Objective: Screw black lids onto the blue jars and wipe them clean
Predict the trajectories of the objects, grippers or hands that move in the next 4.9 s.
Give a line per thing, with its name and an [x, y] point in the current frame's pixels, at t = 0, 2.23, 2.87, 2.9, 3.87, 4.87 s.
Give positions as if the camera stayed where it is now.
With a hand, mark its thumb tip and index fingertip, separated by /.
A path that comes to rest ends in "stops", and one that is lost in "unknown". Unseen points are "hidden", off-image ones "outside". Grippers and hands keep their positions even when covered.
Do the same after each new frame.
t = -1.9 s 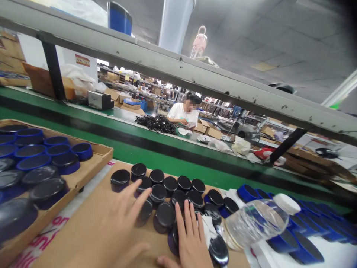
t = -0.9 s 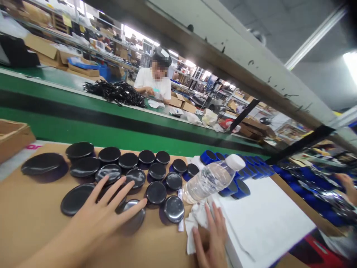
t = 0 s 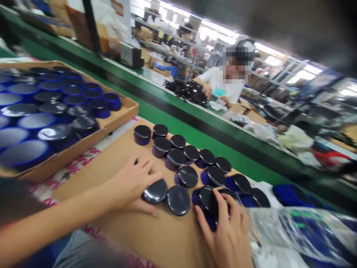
blue jar with black lid: [155, 191] outside outside outside hidden hidden
blue jar with black lid: [206, 201] outside outside outside hidden hidden
blue jar with black lid: [142, 135] [142, 135] [142, 135] [142, 135] [142, 135] [134, 132]
pair of blue jars with black lids: hidden hidden hidden hidden [174, 198] [203, 216]
left hand: [153, 218]/[158, 179] outside outside outside [116, 173]/[125, 148] [142, 147]/[138, 120]
right hand: [198, 207]/[215, 190] outside outside outside [166, 185]/[198, 171] [195, 209]/[211, 185]

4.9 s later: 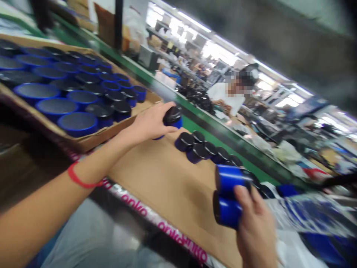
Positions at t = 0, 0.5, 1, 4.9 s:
blue jar with black lid: [172, 118] outside hidden hidden
pair of blue jars with black lids: [232, 196] [112, 251] outside hidden
left hand: [175, 133]/[174, 109] outside unknown

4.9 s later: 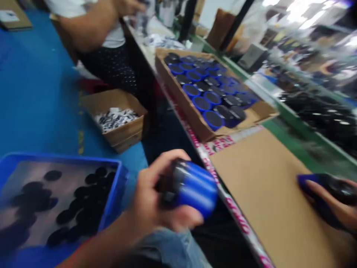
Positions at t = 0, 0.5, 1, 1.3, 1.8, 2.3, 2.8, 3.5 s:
blue jar with black lid: [189, 188] [28, 219] [49, 215] hidden hidden hidden hidden hidden
blue jar with black lid: hidden hidden [129, 188] [94, 203] [109, 192] [107, 183] [110, 175] [115, 173]
left hand: [196, 202]/[179, 161] [42, 211]/[23, 223] [60, 202]/[49, 206] [91, 188]/[97, 191] [66, 185]/[62, 189] [109, 178]/[108, 176] [118, 169]/[116, 169] [119, 170]/[117, 168]

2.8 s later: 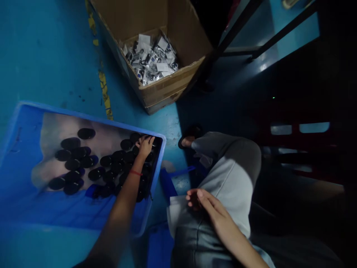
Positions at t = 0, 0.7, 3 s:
right hand: [197, 186]/[186, 195] [202, 197]/[193, 196] unknown

